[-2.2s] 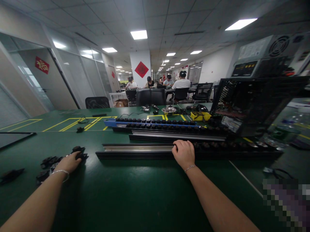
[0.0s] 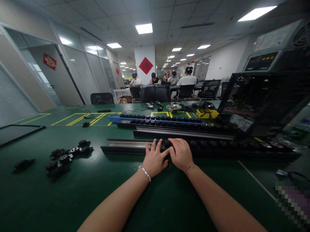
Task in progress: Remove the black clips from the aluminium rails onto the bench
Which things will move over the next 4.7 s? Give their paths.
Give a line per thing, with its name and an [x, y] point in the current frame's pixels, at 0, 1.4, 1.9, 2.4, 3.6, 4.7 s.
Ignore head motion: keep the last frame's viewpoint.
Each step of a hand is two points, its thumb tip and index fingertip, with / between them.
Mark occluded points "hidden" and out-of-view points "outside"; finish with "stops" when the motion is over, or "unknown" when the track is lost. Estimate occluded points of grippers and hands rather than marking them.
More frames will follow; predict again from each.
black clip: [166, 144] [152, 142] [144, 142] [133, 140] [114, 139] [90, 147]
left hand: [168, 161]/[171, 148] [160, 152]/[158, 142] [151, 147]/[150, 142] [139, 143]/[139, 140] [120, 139]/[119, 139] [95, 144]/[95, 146]
right hand: [172, 147]/[168, 140] [172, 144]/[170, 141] [172, 145]/[170, 142] [171, 146]/[170, 147] stops

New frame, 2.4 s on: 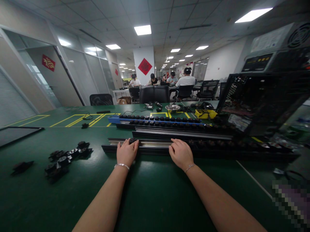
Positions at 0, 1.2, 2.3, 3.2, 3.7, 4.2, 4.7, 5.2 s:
black clip: [132, 141] [113, 140] [89, 148] [85, 155] stops
left hand: [138, 144]/[138, 141] [119, 140]/[118, 140] [94, 145]/[94, 147] [131, 139]/[128, 131] [142, 144]/[142, 136] [143, 145]/[144, 140] stops
right hand: [170, 146]/[169, 147] [167, 149]/[170, 149] [170, 146]/[170, 150] [172, 146]/[171, 148] [182, 143]/[183, 143] [179, 142]/[179, 143] [172, 144]/[171, 141] [173, 143]/[175, 138]

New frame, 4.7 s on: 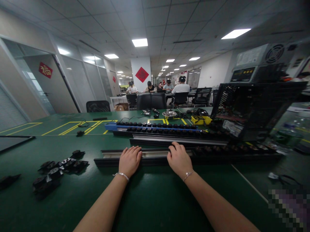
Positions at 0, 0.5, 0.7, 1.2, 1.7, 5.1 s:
black clip: hidden [173, 151] [170, 152] [162, 153] [155, 152] [95, 152]
left hand: [141, 152]/[142, 149] [141, 152]/[142, 149] [141, 153]/[142, 148] [149, 157]/[151, 151] [159, 165]/[161, 155] [103, 150]/[103, 151]
right hand: [170, 152]/[168, 149] [171, 150]/[172, 145] [168, 152]/[168, 146] [165, 156]/[161, 150] [164, 160]/[157, 153] [163, 159]/[162, 155]

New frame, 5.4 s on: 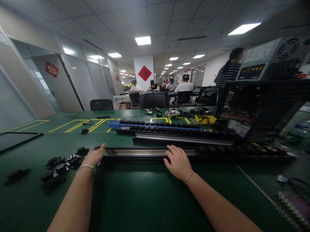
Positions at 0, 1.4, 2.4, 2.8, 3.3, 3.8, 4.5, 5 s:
black clip: [97, 149] [79, 155] [83, 157] stops
black clip: hidden hidden [195, 148] [190, 147] [180, 149] [170, 150] [164, 150] [158, 151]
left hand: [106, 145]/[102, 153] [97, 145]/[96, 142] [149, 156]/[149, 149] stops
right hand: [165, 158]/[165, 154] [165, 158]/[165, 154] [194, 148]/[195, 147] [191, 147]/[190, 144] [183, 149]/[180, 145] [176, 151]/[172, 149] [170, 154]/[165, 151] [168, 162]/[161, 151]

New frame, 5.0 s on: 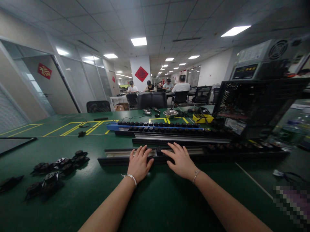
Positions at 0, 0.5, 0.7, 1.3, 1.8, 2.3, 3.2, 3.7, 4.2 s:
black clip: [159, 151] [154, 151] [153, 151] [149, 150] [144, 150] [137, 151] [121, 151] [113, 152] [106, 152]
left hand: [152, 158]/[152, 151] [157, 167]/[159, 153] [157, 165]/[158, 153] [153, 162]/[154, 152] [154, 160]/[149, 149] [149, 157]/[141, 150] unknown

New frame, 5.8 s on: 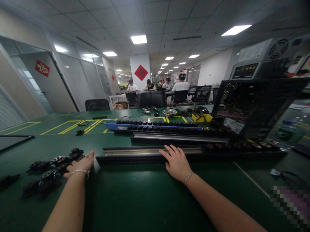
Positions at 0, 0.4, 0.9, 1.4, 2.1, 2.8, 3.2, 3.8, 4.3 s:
black clip: hidden hidden [204, 145] [199, 146] [188, 147] [180, 147] [174, 149] [169, 148] [165, 149]
left hand: [95, 150]/[87, 156] [134, 144]/[133, 139] [149, 159]/[148, 148] [150, 159]/[146, 154] [150, 158]/[146, 155] [150, 158]/[146, 154] [150, 159]/[147, 154] [150, 158]/[148, 150] [154, 161]/[155, 151]
right hand: [166, 162]/[160, 151] [176, 151]/[173, 146] [205, 145]/[205, 146] [199, 146]/[198, 144] [187, 147]/[188, 144] [179, 147]/[179, 143] [177, 148]/[176, 148] [174, 150]/[170, 146] [170, 152]/[166, 145]

